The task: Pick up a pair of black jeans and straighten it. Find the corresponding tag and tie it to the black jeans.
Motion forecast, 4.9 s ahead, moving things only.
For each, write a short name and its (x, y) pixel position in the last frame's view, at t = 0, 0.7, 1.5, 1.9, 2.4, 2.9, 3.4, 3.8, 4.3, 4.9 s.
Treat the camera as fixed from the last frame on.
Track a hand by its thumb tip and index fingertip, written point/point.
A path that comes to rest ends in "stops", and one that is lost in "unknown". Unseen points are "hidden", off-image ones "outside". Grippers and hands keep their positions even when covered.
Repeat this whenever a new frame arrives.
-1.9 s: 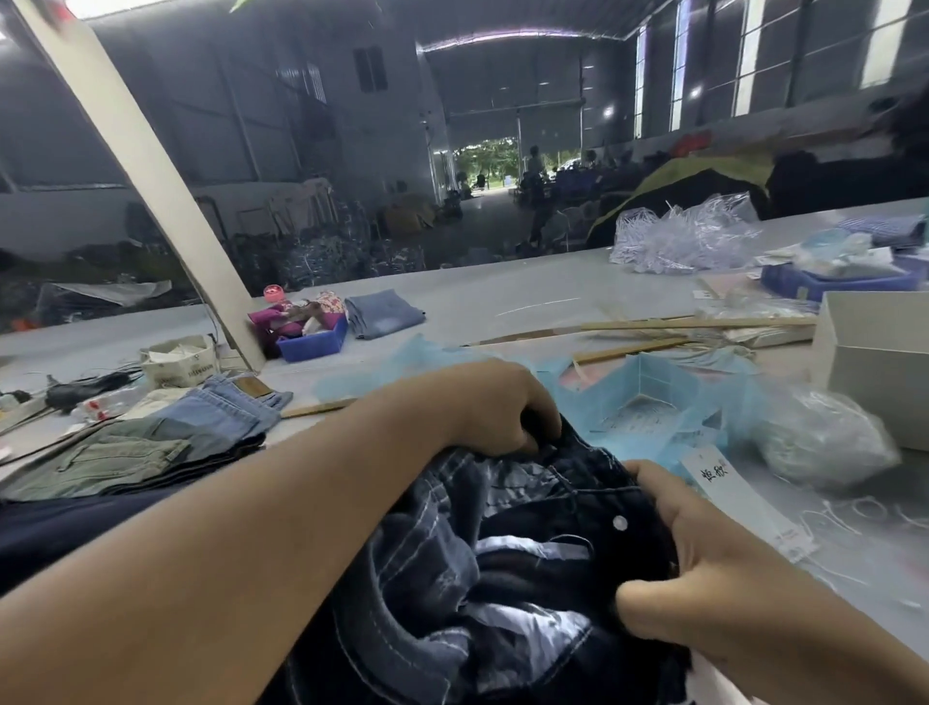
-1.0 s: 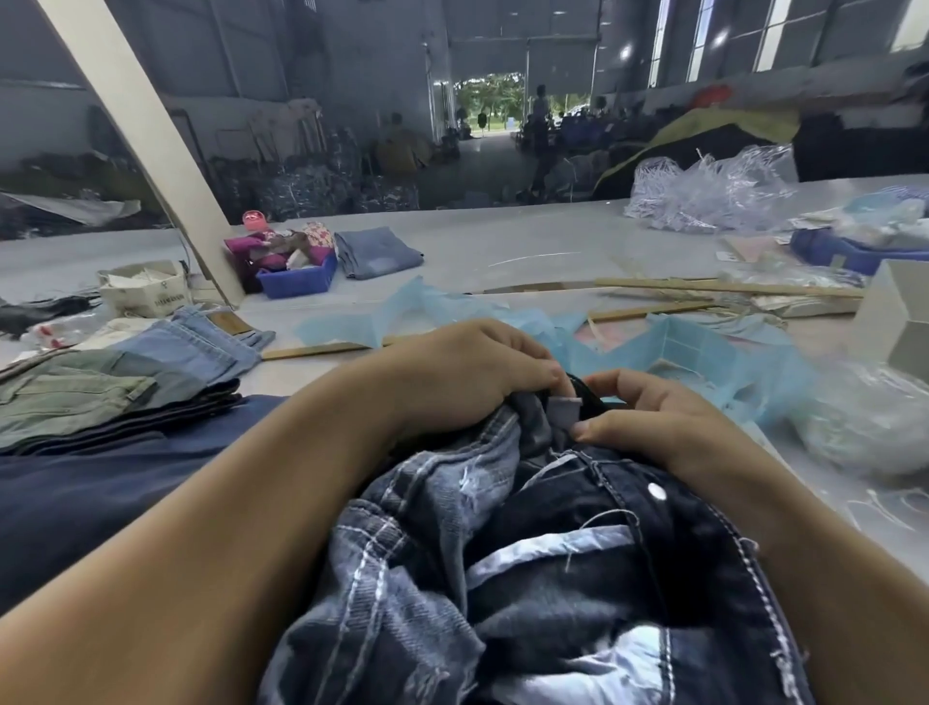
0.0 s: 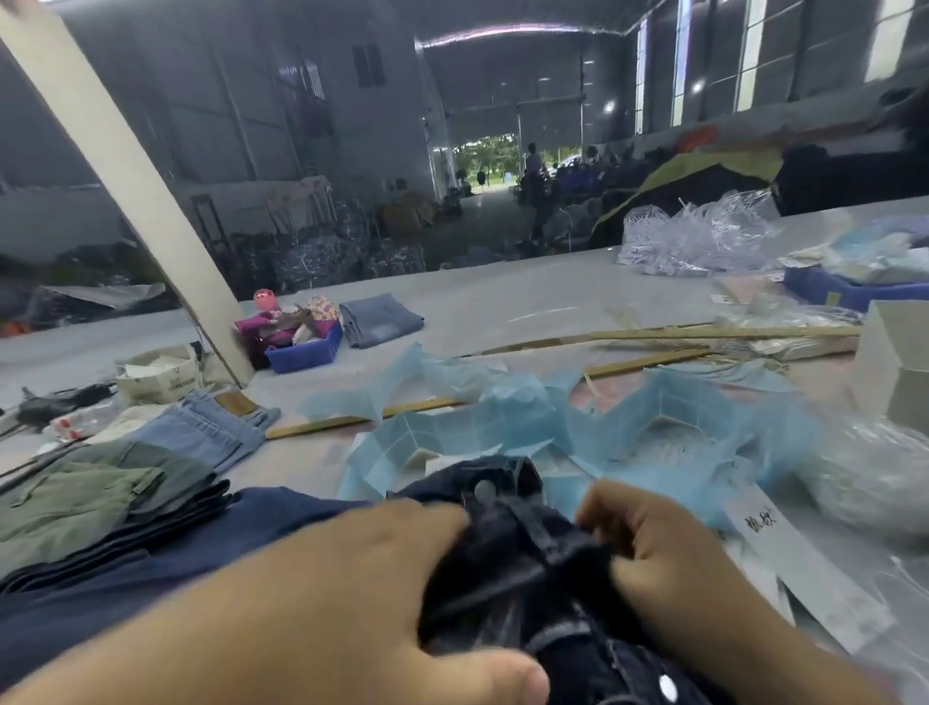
black jeans: (530, 589) (363, 527) stops
white paper hang tag: (798, 564) (798, 564) (798, 564) (798, 564) (798, 564) (798, 564) (798, 564) (771, 560) (775, 575) (753, 547)
small white size sticker: hidden hidden (471, 422) (474, 420) (564, 458) (676, 506) (822, 568) (799, 563) (794, 564) (784, 538)
light blue sticker backing strip: (566, 429) (566, 429) (510, 380) (519, 393) (521, 393) (546, 429) stops
left hand: outside/(533, 505) (429, 445)/(417, 437) (451, 419)/(451, 414) (478, 437)/(457, 438) (452, 409)/(448, 412) (767, 411)/(765, 400) (730, 561)/(717, 540) (739, 547)/(760, 529) (731, 551)/(754, 529) (769, 513)/(715, 469)
right hand: (569, 560)/(574, 554) (466, 459)/(478, 462) (477, 438)/(478, 439) (482, 430)/(480, 434) (488, 441)/(494, 443) (738, 414)/(748, 417) (818, 550)/(829, 565) (796, 537)/(802, 547) (795, 544)/(804, 558) (785, 541)/(801, 497)

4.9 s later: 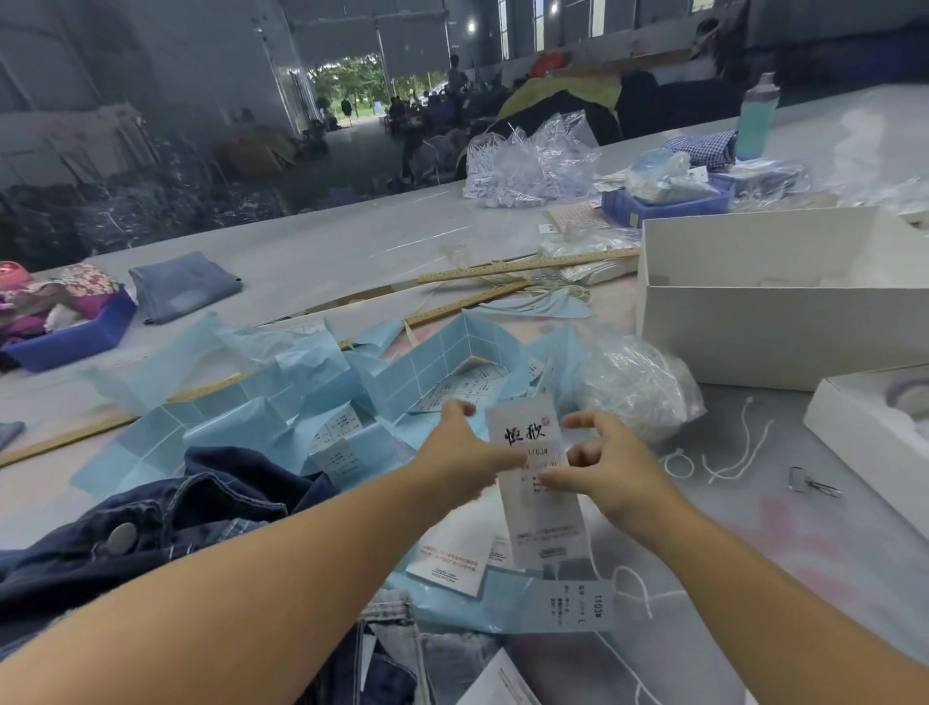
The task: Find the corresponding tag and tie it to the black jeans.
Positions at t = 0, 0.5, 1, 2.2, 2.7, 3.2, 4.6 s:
white paper hang tag: (534, 480) (497, 476) (490, 479) (394, 509) (523, 433) (480, 472) outside
white paper hang tag: hidden hidden hidden outside (421, 474) (457, 590) (457, 590)
small white size sticker: (539, 474) (500, 469) (492, 475) (346, 592) (509, 450) (474, 475) hidden
white tag string: (649, 596) (649, 596) (548, 592) hidden (544, 565) (458, 567) hidden
left hand: (525, 453)/(485, 414) (488, 425)/(492, 422) (489, 431)/(501, 422) (336, 433)/(284, 398) (458, 360)/(445, 363) (518, 381)/(511, 400) unknown
right hand: (536, 479)/(556, 429) (566, 566)/(603, 561) (575, 549)/(586, 555) (350, 424)/(347, 360) (558, 431)/(558, 431) (518, 457)/(517, 457) unknown

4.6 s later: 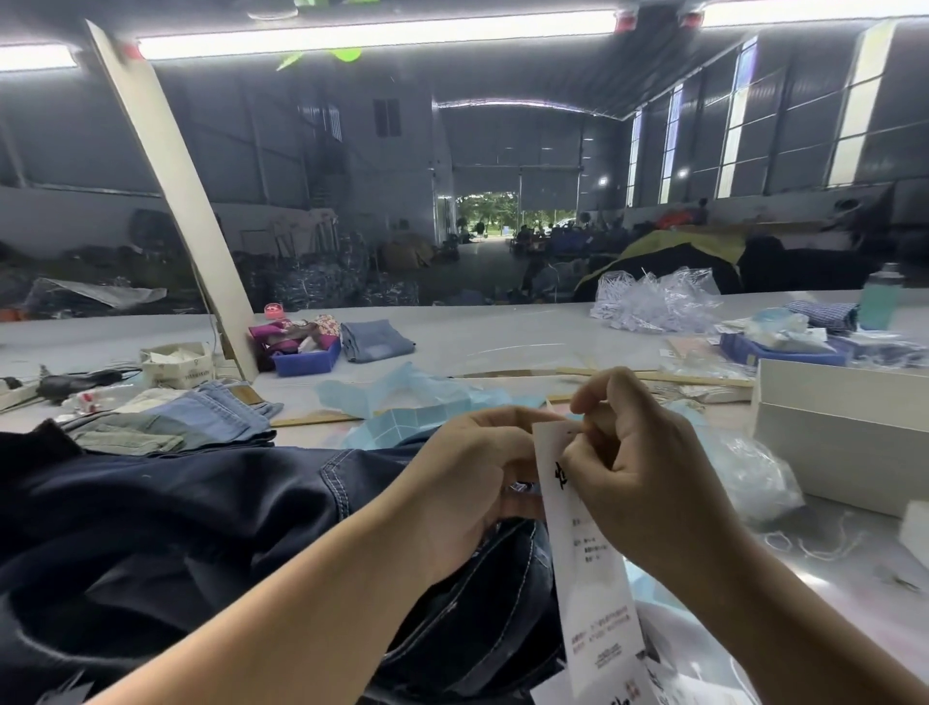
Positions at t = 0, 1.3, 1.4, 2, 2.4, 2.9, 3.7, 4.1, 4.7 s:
black jeans: (261, 531) (261, 531) (261, 531) (261, 531) (261, 531) (271, 544) (310, 530) (315, 507) (351, 550)
white paper hang tag: (588, 560) (588, 587) (590, 583) (575, 578) (591, 559) (606, 629) (659, 661) (651, 692) (728, 559)
small white size sticker: (588, 538) (588, 569) (590, 568) hidden hidden hidden hidden hidden hidden
white tag string: hidden hidden hidden hidden (643, 557) (603, 584) (600, 559) (646, 647) hidden
left hand: (550, 451)/(587, 444) (547, 457)/(557, 442) (529, 459)/(554, 440) (529, 430)/(532, 410) (541, 537)/(492, 521) (513, 459)/(502, 525) (568, 498)/(583, 476) (578, 540)/(565, 545) (547, 453)/(555, 489)
right hand: (573, 437)/(574, 420) (545, 470)/(555, 460) (554, 476)/(560, 460) (504, 446)/(514, 440) (550, 432)/(557, 469) (524, 469)/(568, 518) (571, 493)/(592, 545) (578, 553)/(582, 590) (558, 490)/(582, 534)

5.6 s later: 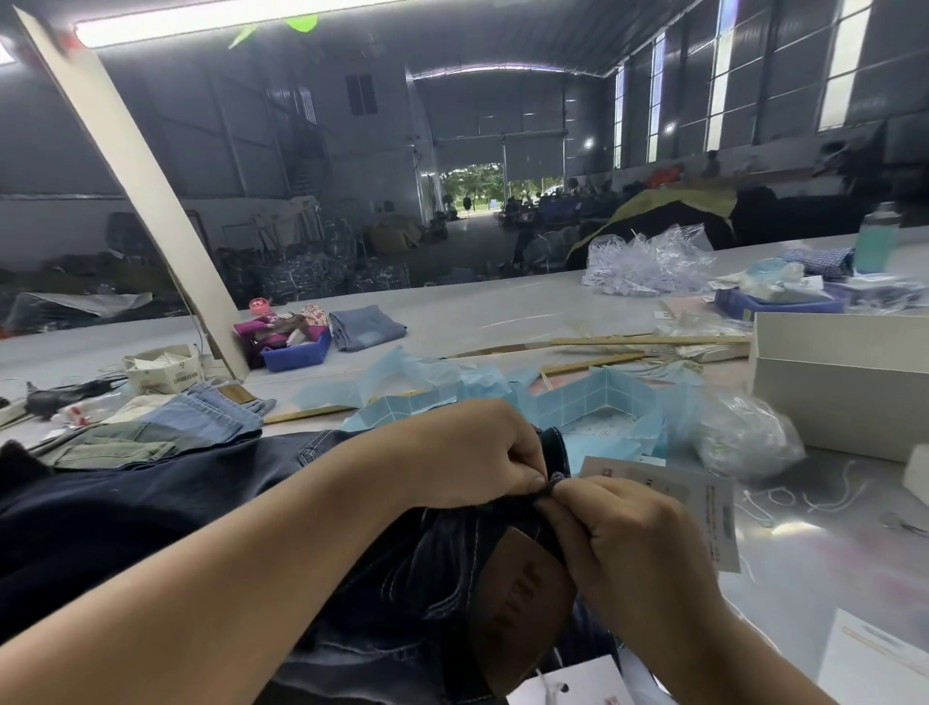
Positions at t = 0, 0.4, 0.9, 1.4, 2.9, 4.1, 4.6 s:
black jeans: (348, 567) (338, 542) (344, 524) stops
white paper hang tag: (675, 509) (637, 585) (635, 538) (657, 533) (628, 521) (636, 575) (634, 581)
white tag string: hidden (597, 500) (608, 495) (674, 534) (639, 470) (630, 468) (630, 471)
left hand: (543, 474)/(551, 491) (556, 452)/(552, 475) (561, 387)/(574, 426) (675, 438)/(684, 452) (678, 462)/(662, 447) (643, 454)/(638, 412) (641, 462)/(632, 435)
right hand: (548, 491)/(564, 526) (575, 520)/(563, 485) (657, 543)/(666, 517) (737, 553)/(709, 543) (687, 463)/(648, 444) (668, 459)/(655, 457) (655, 469)/(645, 467)

